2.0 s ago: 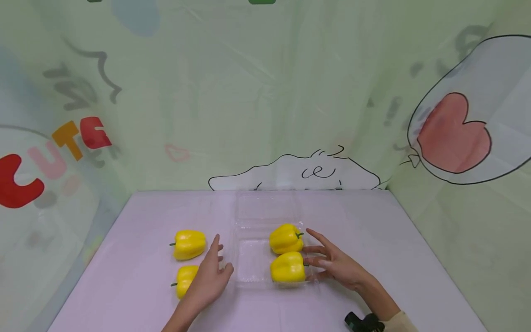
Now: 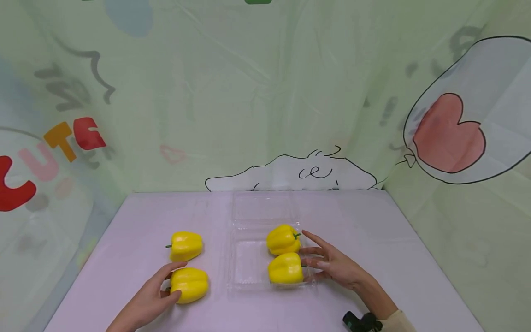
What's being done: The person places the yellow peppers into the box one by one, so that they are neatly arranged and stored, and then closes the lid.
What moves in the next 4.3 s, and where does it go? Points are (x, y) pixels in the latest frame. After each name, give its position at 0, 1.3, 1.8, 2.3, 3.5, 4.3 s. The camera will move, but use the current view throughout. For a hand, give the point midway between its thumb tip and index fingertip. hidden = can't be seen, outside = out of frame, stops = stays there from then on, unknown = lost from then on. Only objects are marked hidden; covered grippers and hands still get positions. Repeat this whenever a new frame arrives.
yellow bell pepper: (190, 286) (194, 285) (195, 285) (198, 284) (216, 269) (244, 262)
left hand: (199, 277) (202, 279) (204, 278) (206, 277) (224, 263) (252, 257)

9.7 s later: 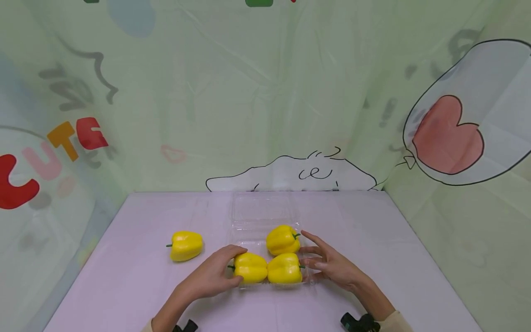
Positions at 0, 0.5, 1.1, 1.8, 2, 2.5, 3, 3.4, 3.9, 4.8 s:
left hand: (258, 264) (258, 265) (257, 265) (259, 263) (257, 260) (219, 237) (199, 237) (196, 238) stops

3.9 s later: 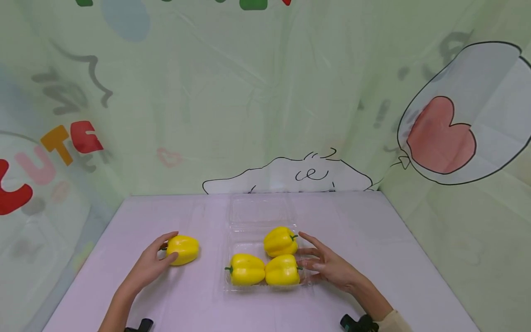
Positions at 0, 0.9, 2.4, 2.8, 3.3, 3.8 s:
yellow bell pepper: (183, 250) (184, 250) (184, 250) (185, 250) (189, 248) (201, 244)
left hand: (192, 243) (190, 242) (191, 243) (192, 243) (195, 241) (206, 237)

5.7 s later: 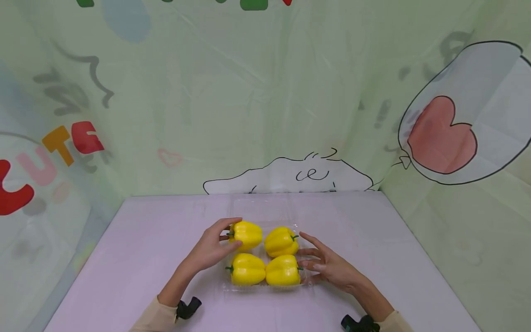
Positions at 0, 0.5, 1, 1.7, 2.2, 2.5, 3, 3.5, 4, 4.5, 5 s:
left hand: (255, 231) (256, 234) (256, 233) (277, 236) (277, 241) (271, 238) (263, 235) (261, 228) (263, 236) (259, 236) (255, 232)

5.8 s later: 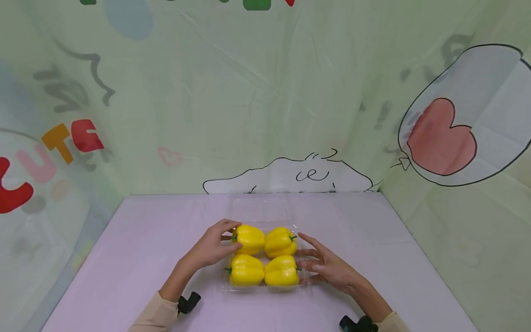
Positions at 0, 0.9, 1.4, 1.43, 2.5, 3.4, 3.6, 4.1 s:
left hand: (256, 234) (254, 236) (256, 233) (256, 233) (255, 238) (245, 221) (238, 213) (236, 212)

